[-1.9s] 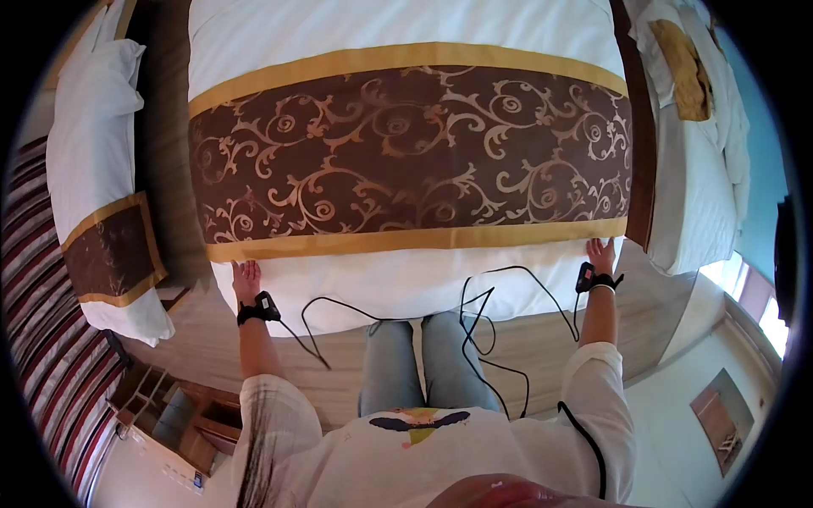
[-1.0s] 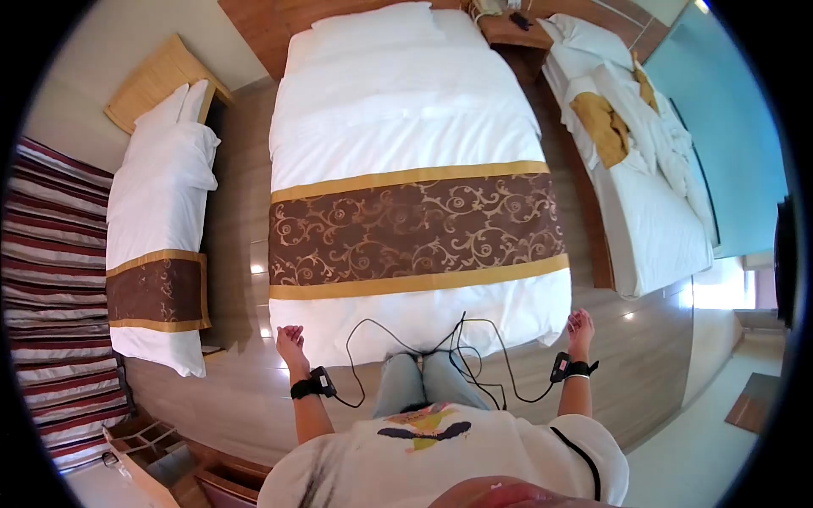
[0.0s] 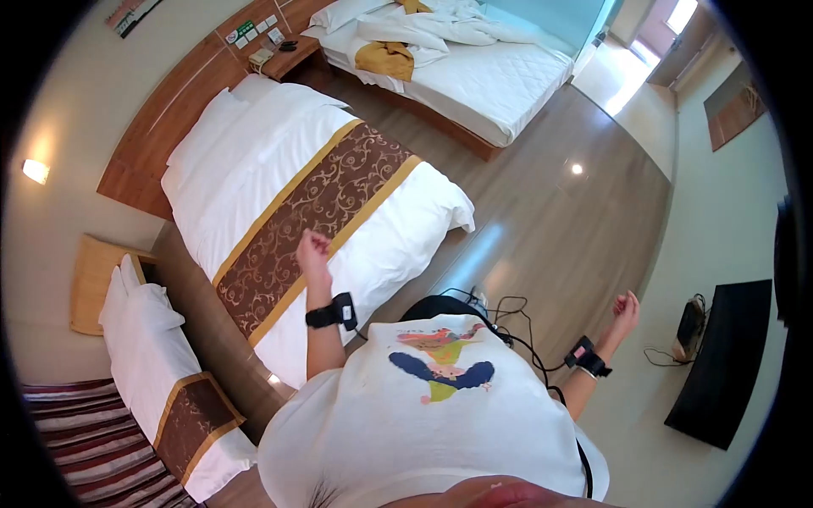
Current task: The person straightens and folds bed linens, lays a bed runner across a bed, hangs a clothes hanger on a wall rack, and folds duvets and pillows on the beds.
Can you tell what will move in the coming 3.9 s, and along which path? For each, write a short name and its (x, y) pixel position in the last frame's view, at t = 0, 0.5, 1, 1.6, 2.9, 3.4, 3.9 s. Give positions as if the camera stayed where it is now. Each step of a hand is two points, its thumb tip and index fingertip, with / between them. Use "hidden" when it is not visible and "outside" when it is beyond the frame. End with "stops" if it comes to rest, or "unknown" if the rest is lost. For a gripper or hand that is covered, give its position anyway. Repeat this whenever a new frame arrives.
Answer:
white duvet: (273, 178) (273, 178) (273, 178) (273, 178) (273, 178) (246, 136) (361, 30)
left hand: (306, 228)/(317, 235) (412, 147)/(421, 153) (366, 116)/(375, 117) (332, 70)/(339, 69) (320, 131)/(324, 138) (294, 104)/(300, 108) (324, 103)/(328, 105)
right hand: (630, 293)/(628, 288) (648, 216)/(644, 214) (571, 83)/(567, 83) (476, 28)/(473, 31) (279, 81)/(284, 81) (266, 96)/(266, 99) (281, 80)/(283, 81)

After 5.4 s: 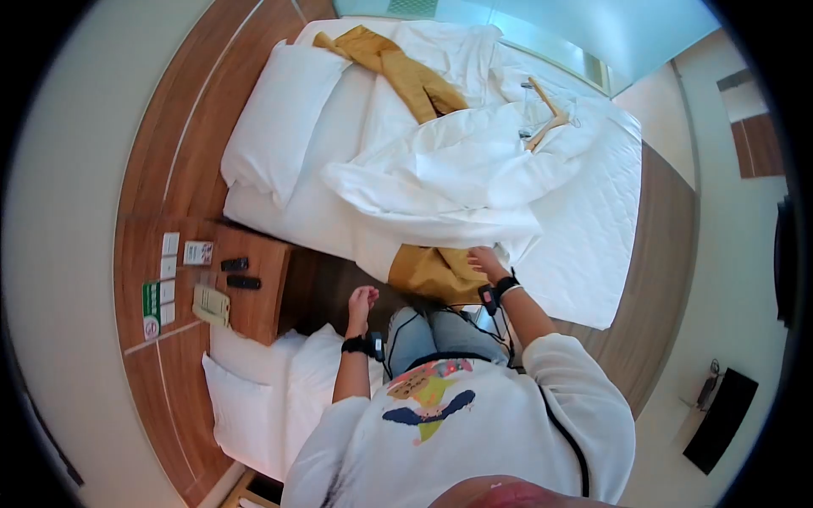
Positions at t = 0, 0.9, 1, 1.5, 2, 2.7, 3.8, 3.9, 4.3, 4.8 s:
wooden clothes hanger with clips: (554, 117) (554, 117) (554, 117) (507, 106) (536, 93) (631, 213) (702, 341) (709, 340) (730, 309) (745, 267)
left hand: (367, 282)/(373, 282) (341, 226)/(345, 230) (352, 225)/(356, 229) (372, 292)/(377, 295) (407, 217)/(403, 217) (514, 250)/(528, 218) (664, 296)/(661, 290) (672, 299)/(670, 293) (702, 285)/(700, 279) (722, 253)/(720, 249)
right hand: (471, 242)/(469, 245) (494, 183)/(499, 181) (503, 158)/(505, 155) (487, 146)/(486, 149) (535, 172)/(530, 173) (620, 329)/(613, 326) (640, 468)/(639, 463) (651, 442)/(650, 438) (689, 368)/(690, 368) (721, 313)/(721, 314)

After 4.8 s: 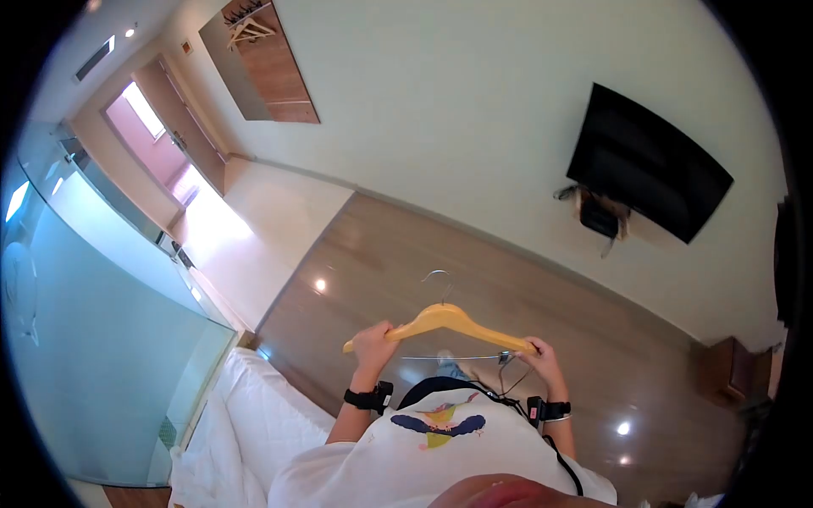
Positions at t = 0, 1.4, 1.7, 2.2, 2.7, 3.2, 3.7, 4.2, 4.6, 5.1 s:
wooden clothes hanger with clips: (443, 316) (314, 59) (296, 42) (267, 7) (274, 9) (278, 7) hidden hidden hidden hidden
left hand: (403, 327)/(391, 330) (277, 96)/(272, 86) (261, 78)/(258, 73) (239, 42)/(240, 40) (250, 40)/(251, 38) (268, 62)/(268, 64) (321, 94)/(318, 98) (312, 155)/(309, 156) (344, 207)/(339, 204) (327, 349)/(327, 335)
right hand: (517, 351)/(521, 342) (346, 75)/(348, 75) (324, 54)/(326, 54) (285, 18)/(289, 17) (286, 19)/(289, 19) (294, 56)/(296, 53) (229, 188)/(233, 189) (220, 213)/(225, 211) (205, 262)/(211, 260) (202, 341)/(208, 338)

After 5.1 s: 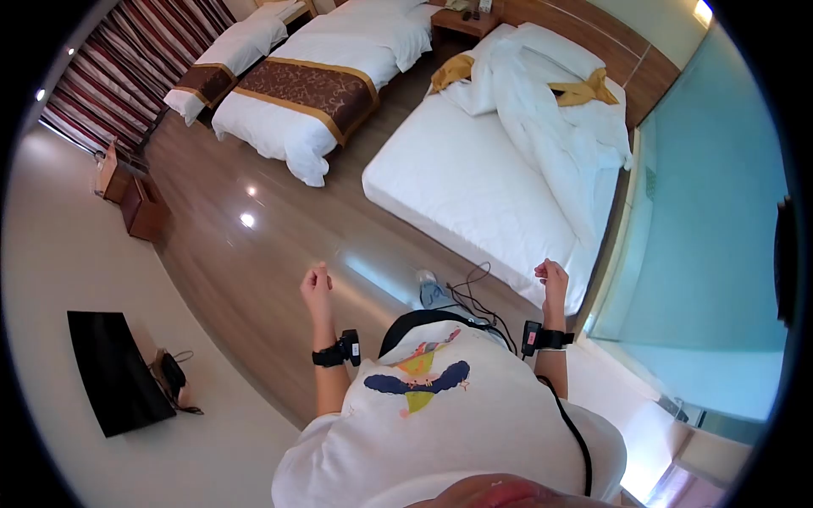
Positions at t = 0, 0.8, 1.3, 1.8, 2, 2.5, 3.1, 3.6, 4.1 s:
white duvet: (533, 114) (533, 114) (533, 114) (533, 114) (533, 114) (533, 114) (521, 90) (515, 75) (479, 103)
gold and brown bed runner: (575, 93) (575, 93) (575, 93) (575, 93) (575, 93) (575, 93) (575, 93) (575, 93) (509, 106)
left hand: (321, 264)/(324, 280) (219, 144)/(221, 149) (296, 52)/(293, 57) (333, 9)/(329, 12) outside/(352, 0) outside outside (474, 9)/(468, 8) (463, 44)/(461, 45)
right hand: (548, 258)/(541, 266) (392, 79)/(388, 87) (419, 80)/(414, 84) (437, 42)/(434, 45) (441, 41)/(439, 43) (474, 55)/(481, 59) (478, 59)/(485, 64) (479, 54)/(477, 60) (354, 116)/(352, 120)

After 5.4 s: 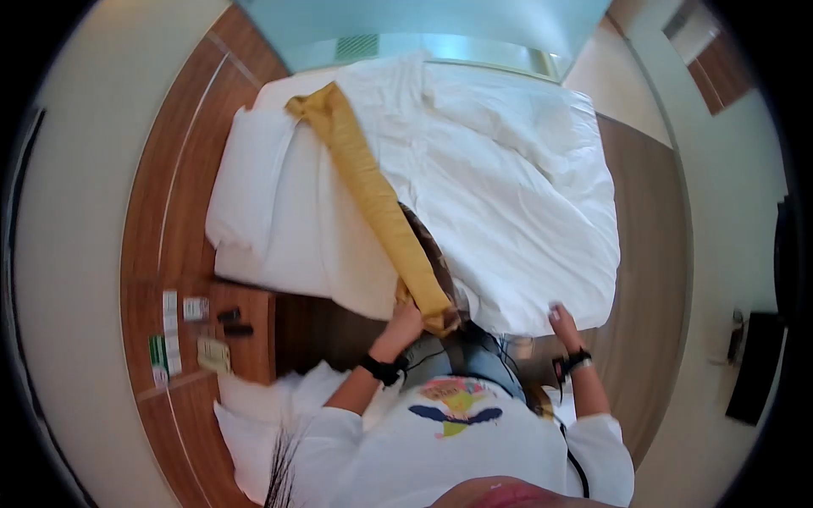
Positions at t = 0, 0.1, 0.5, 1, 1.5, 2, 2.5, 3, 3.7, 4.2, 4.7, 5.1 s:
white duvet: (464, 197) (464, 197) (464, 197) (464, 197) (464, 197) (464, 197) (464, 197) (464, 197) (427, 204) (456, 189) stops
gold and brown bed runner: (381, 210) (376, 211) (392, 323) (408, 471) (412, 486) (412, 463) stops
left hand: (428, 307)/(424, 291) (419, 314)/(417, 296) (448, 487)/(441, 479) outside outside (383, 457)/(387, 452) (360, 358)/(359, 357) (341, 308)/(333, 305) (298, 265)/(300, 261) (272, 262)/(275, 260) (482, 247)/(488, 252) (581, 249)/(584, 256)
right hand: (550, 312)/(551, 304) (537, 291)/(538, 276) (413, 289)/(389, 254) (380, 501)/(366, 503) (388, 472)/(382, 467) (577, 277)/(572, 276) (540, 299)/(534, 299) (468, 275)/(470, 275) (401, 307)/(411, 306) (465, 325)/(466, 321) (603, 464)/(603, 458) (610, 465)/(608, 460)

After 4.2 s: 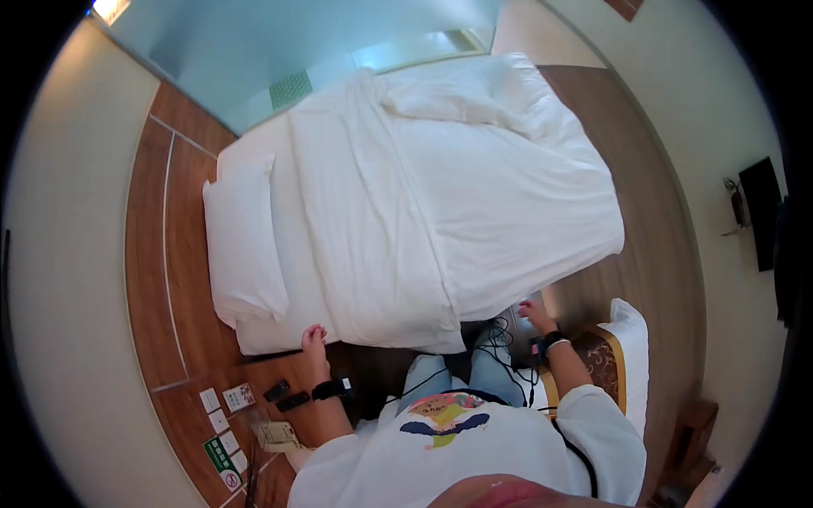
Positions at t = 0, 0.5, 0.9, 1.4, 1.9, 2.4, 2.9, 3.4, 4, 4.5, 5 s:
white duvet: (432, 210) (432, 210) (432, 210) (432, 210) (432, 210) (432, 210) (432, 210) (446, 203) (459, 182) (477, 205) (482, 255)
left hand: (318, 325)/(319, 322) (544, 231)/(548, 233) (606, 200)/(609, 205) (667, 166)/(668, 170) (649, 160)/(650, 162) (629, 179)/(628, 178) (603, 109)/(600, 112) (534, 88)/(525, 81) (554, 61)/(549, 59) (636, 104)/(634, 102) (651, 232)/(648, 229)
right hand: (522, 306)/(520, 303) (682, 366)/(679, 361) (686, 365)/(683, 362) (741, 305)/(738, 302) (730, 221)/(726, 220) (686, 132)/(683, 134) (637, 80)/(635, 83) (565, 44)/(565, 47) (540, 38)/(540, 45) (634, 109)/(616, 112) (617, 189)/(597, 194)

